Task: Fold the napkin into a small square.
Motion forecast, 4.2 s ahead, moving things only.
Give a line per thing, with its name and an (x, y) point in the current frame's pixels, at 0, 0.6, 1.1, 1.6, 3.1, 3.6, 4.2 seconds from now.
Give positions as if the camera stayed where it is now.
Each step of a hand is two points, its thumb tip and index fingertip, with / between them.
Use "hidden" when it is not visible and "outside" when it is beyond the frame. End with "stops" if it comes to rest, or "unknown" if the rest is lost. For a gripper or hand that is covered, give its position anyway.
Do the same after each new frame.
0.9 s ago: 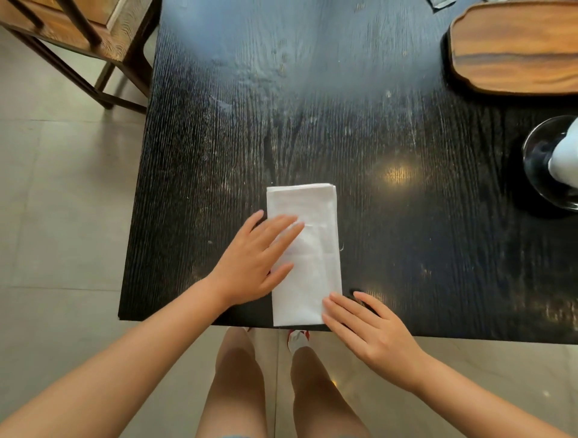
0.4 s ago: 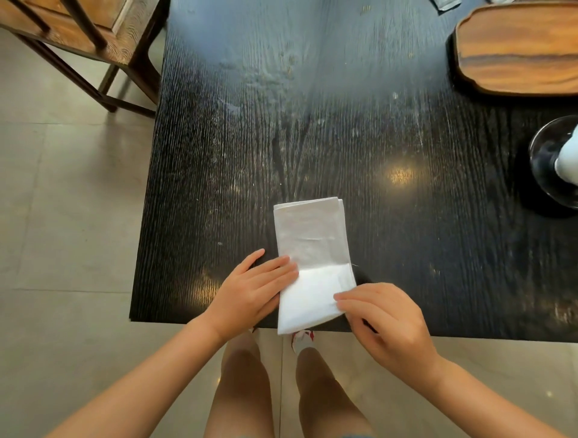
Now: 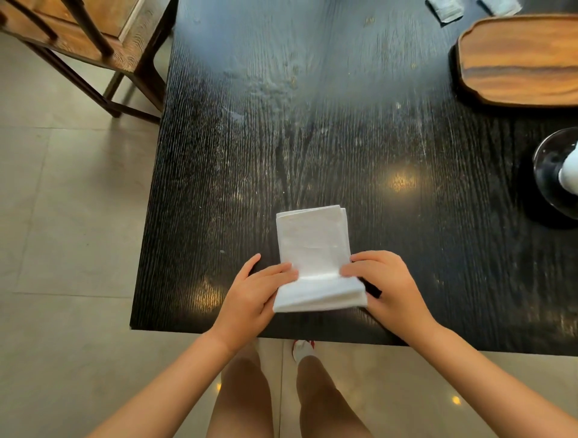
white cloth napkin: (316, 257) (312, 241) (308, 241) (302, 241) (322, 227) (365, 244) (436, 226)
left hand: (287, 284)/(292, 268) (281, 250)/(269, 213) (307, 248)/(300, 212) (288, 244)/(272, 215) (277, 221)/(281, 206) (310, 259)/(327, 224) (396, 223)/(404, 201)
right hand: (346, 283)/(344, 269) (340, 246)/(349, 210) (314, 242)/(316, 206) (315, 241)/(319, 203) (377, 226)/(365, 217) (437, 256)/(422, 242) (510, 239)/(494, 224)

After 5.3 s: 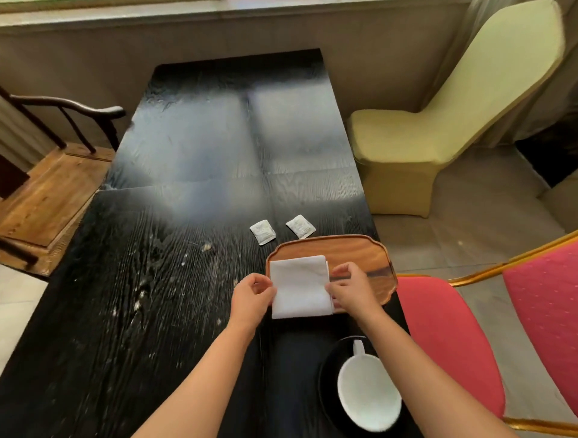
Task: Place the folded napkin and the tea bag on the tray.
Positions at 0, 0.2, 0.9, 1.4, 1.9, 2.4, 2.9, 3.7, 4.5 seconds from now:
white cloth napkin: (301, 287) (306, 272) (315, 271) (309, 274) stops
tea bag sachet: (263, 232) (263, 232) (263, 232) (266, 230) (265, 236) (262, 239) (271, 248) (291, 264) (369, 249)
tea bag sachet: (301, 227) (301, 227) (301, 227) (301, 227) (294, 225) (274, 245) (276, 251) (291, 266) (373, 251)
left hand: (272, 291)/(272, 287) (279, 276)/(281, 270) (315, 282)/(306, 253) (262, 225)/(258, 220) (261, 234)/(254, 227) (255, 238)/(265, 237) (266, 251)/(270, 245) (282, 263)/(280, 263) (350, 247)/(350, 240)
right hand: (326, 287)/(330, 274) (329, 270)/(330, 264) (326, 275)/(327, 251) (312, 224)/(318, 216) (301, 222)/(302, 219) (277, 235)/(274, 235) (282, 250)/(282, 248) (297, 261)/(298, 253) (377, 247)/(380, 246)

